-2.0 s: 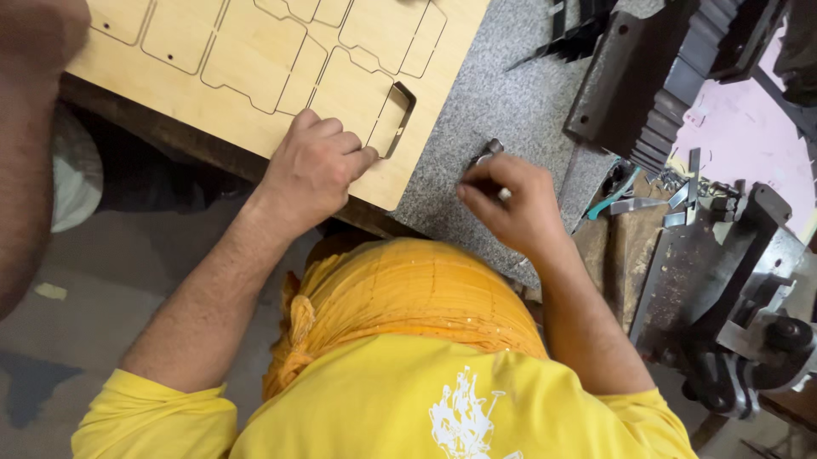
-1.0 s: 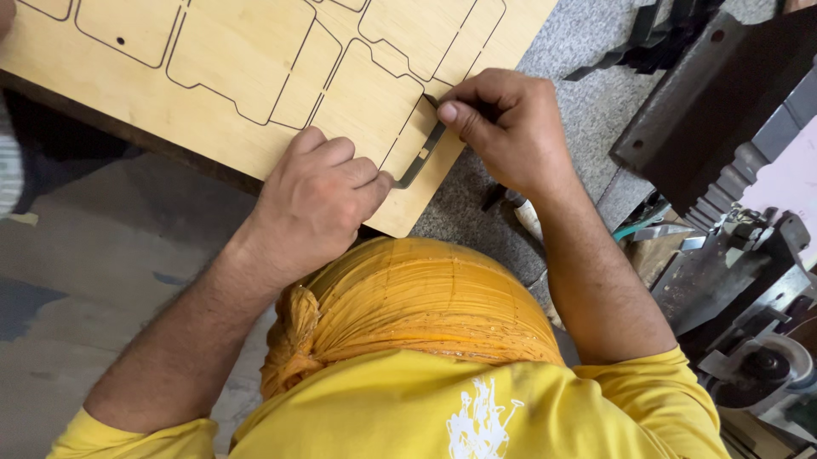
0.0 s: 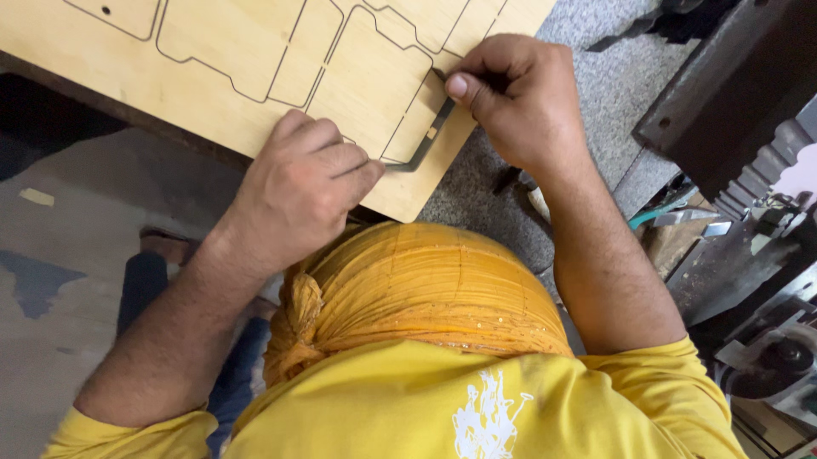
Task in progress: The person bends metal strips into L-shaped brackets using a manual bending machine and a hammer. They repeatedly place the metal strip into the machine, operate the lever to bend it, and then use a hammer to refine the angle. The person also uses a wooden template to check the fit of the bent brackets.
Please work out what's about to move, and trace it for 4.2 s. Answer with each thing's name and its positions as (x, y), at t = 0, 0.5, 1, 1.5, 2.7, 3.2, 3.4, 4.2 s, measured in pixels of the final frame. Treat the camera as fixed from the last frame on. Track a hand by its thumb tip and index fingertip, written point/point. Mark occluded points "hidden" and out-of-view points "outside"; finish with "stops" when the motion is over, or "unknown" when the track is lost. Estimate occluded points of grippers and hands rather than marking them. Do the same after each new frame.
bent metal strip: (425, 144) (414, 141) (422, 150) (624, 226) hidden hidden hidden hidden
steel lever of the bending machine: hidden hidden hidden hidden (595, 446) outside (594, 449) (629, 437)
left hand: (378, 165)/(385, 162) (390, 156)/(393, 144) (378, 186)/(388, 182) (546, 261)/(570, 263) (719, 258)/(728, 263) (723, 260)/(735, 264) (722, 260)/(735, 265) (794, 320)/(813, 335)
right hand: (449, 82)/(458, 76) (439, 89)/(449, 78) (456, 91)/(465, 76) (624, 309)/(632, 300) (575, 419)/(573, 422) (576, 430)/(576, 425) (573, 427)/(572, 421) (587, 415)/(601, 416)

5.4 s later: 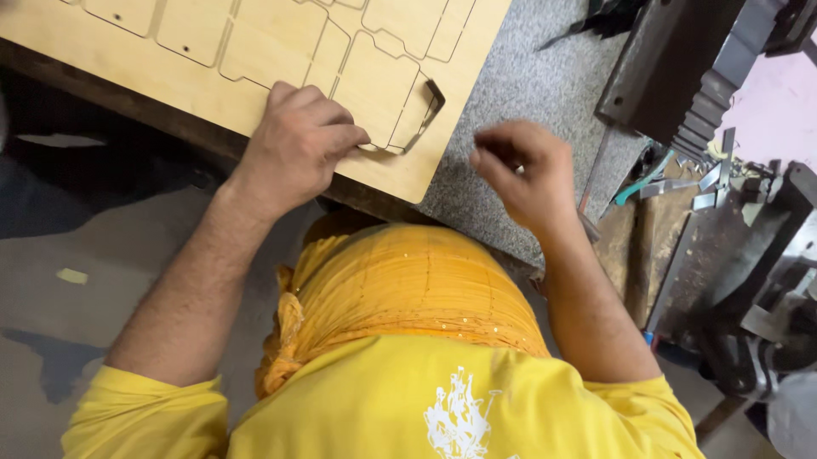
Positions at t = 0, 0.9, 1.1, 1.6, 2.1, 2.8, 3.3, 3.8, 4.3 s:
bent metal strip: (416, 136) (405, 133) (409, 134) (410, 132) (405, 134) (402, 128) (405, 125) (527, 123) (691, 225)
left hand: (359, 150)/(363, 141) (358, 148)/(367, 139) (359, 151)/(368, 142) (365, 152)/(368, 143) (365, 148)/(368, 143) (362, 154)/(363, 148) (363, 153)/(375, 144) (514, 181)/(510, 133) (651, 246)/(663, 238)
right hand: (476, 153)/(481, 137) (428, 79)/(429, 81) (430, 81)/(430, 82) (428, 78)/(430, 78) (428, 78)/(429, 81) (424, 82)/(425, 78) (423, 91)/(421, 68) (506, 191)/(525, 179) (650, 337)/(695, 338)

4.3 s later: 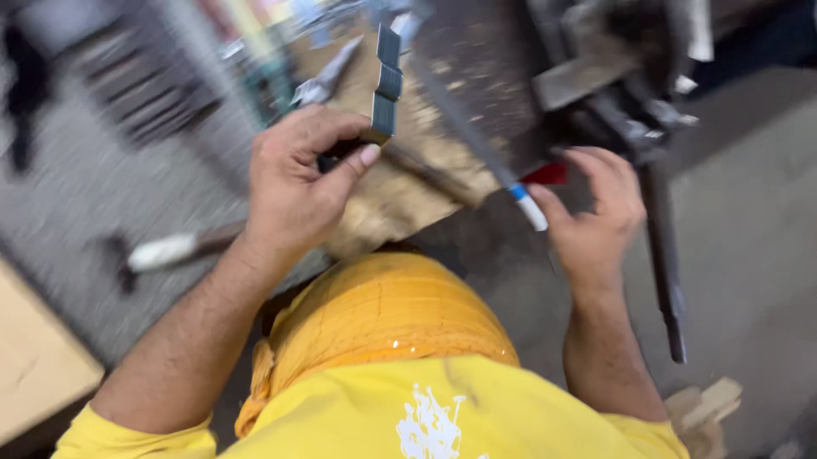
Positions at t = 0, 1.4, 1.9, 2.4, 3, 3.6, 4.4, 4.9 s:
bent metal strip: (386, 89) hidden hidden hidden (463, 44) (146, 302) (94, 264) (91, 265)
steel lever of the bending machine: (664, 261) (608, 293) (604, 286) (596, 282) (635, 231) stops
right hand: (527, 194)/(564, 161) (581, 295)/(594, 298) (583, 288)/(596, 291) (572, 278)/(584, 280) (498, 184)/(519, 156) (187, 252)/(166, 267) (61, 218)/(65, 204) (75, 209)/(81, 201)

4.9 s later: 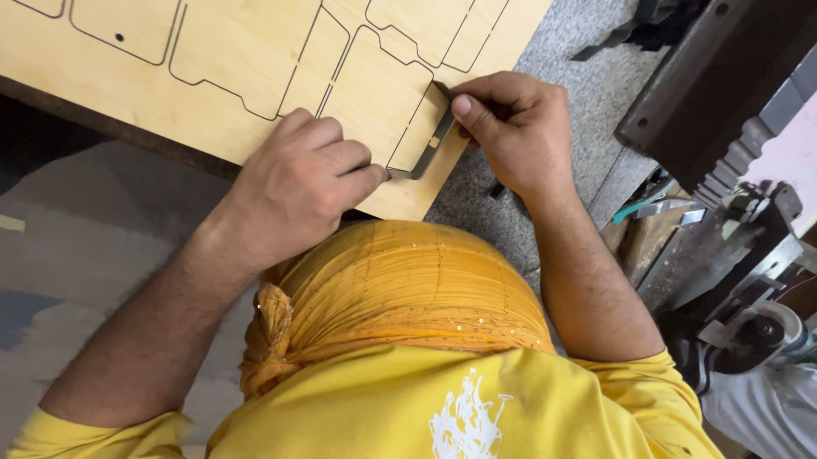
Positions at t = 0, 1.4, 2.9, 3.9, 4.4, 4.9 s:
bent metal strip: (425, 158) (453, 161) (691, 200) (708, 219) (702, 223) (700, 224)
large wooden-handled cross-peen hammer: (647, 240) (647, 240) (624, 274) (677, 291) (678, 291) (687, 308)
left hand: (365, 181)/(376, 172) (414, 183)/(407, 182) (722, 165)/(730, 157) (736, 178)/(748, 177) (733, 181)/(738, 179) (731, 180)/(729, 177)
right hand: (456, 99)/(457, 94) (495, 120)/(483, 93) (602, 304)/(608, 294) (627, 348)/(699, 329) (626, 351)/(699, 330) (631, 352)/(709, 336)

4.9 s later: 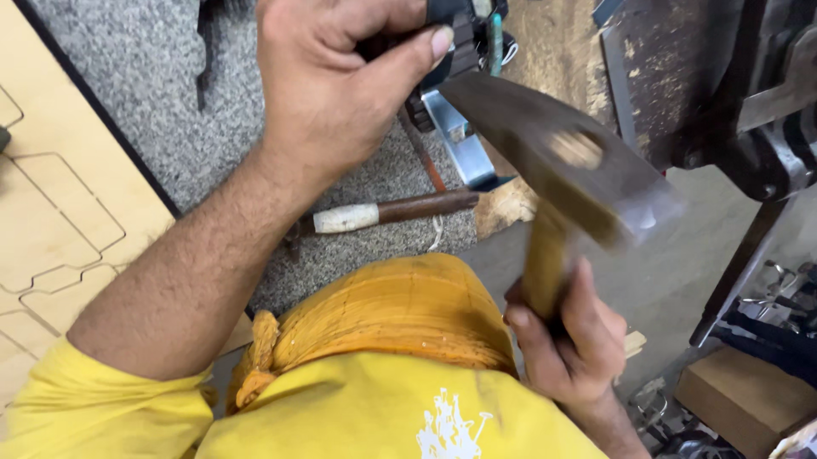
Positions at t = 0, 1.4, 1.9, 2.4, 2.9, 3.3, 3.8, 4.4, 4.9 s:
bent metal strip: (447, 117) (141, 268) (100, 246) (130, 235) (136, 245) (133, 250) (136, 250) (135, 254) (133, 255)
large wooden-handled cross-peen hammer: (554, 210) (551, 115) (495, 119) stops
left hand: (435, 31)/(418, 37) (71, 294)/(34, 271) (100, 278)/(91, 275) (118, 268)/(122, 264) (122, 277)/(127, 274) (117, 282)/(126, 278) (115, 286)/(117, 279) (97, 293)/(105, 290) (94, 289)/(109, 288)
right hand: (516, 300)/(575, 247) (547, 176)/(569, 137) (279, 241)/(256, 228) (182, 240)/(157, 232) (160, 232)/(139, 223) (92, 192)/(99, 182) (92, 184)/(108, 184) (91, 187)/(101, 181) (88, 189)/(100, 184)

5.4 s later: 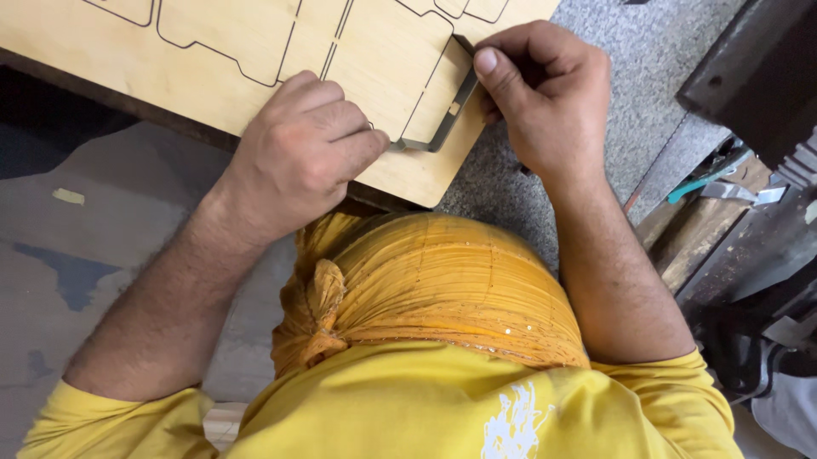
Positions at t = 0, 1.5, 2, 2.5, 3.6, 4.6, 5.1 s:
bent metal strip: (443, 131) (449, 139) (443, 153) (444, 151) (667, 175) (737, 162) (751, 175)
large wooden-handled cross-peen hammer: (692, 232) (692, 232) (692, 232) (692, 232) (692, 232) (621, 232) (713, 288)
left hand: (369, 133)/(380, 138) (382, 130)/(384, 136) (386, 139)/(382, 144) (394, 149)/(384, 147) (628, 259)/(652, 209) (695, 203)/(727, 151) (706, 209)/(738, 154)
right hand: (482, 52)/(485, 56) (477, 175)/(448, 141) (466, 166)/(450, 148) (458, 156)/(457, 149) (642, 240)/(645, 225) (599, 262)/(623, 263) (650, 328)/(668, 313)

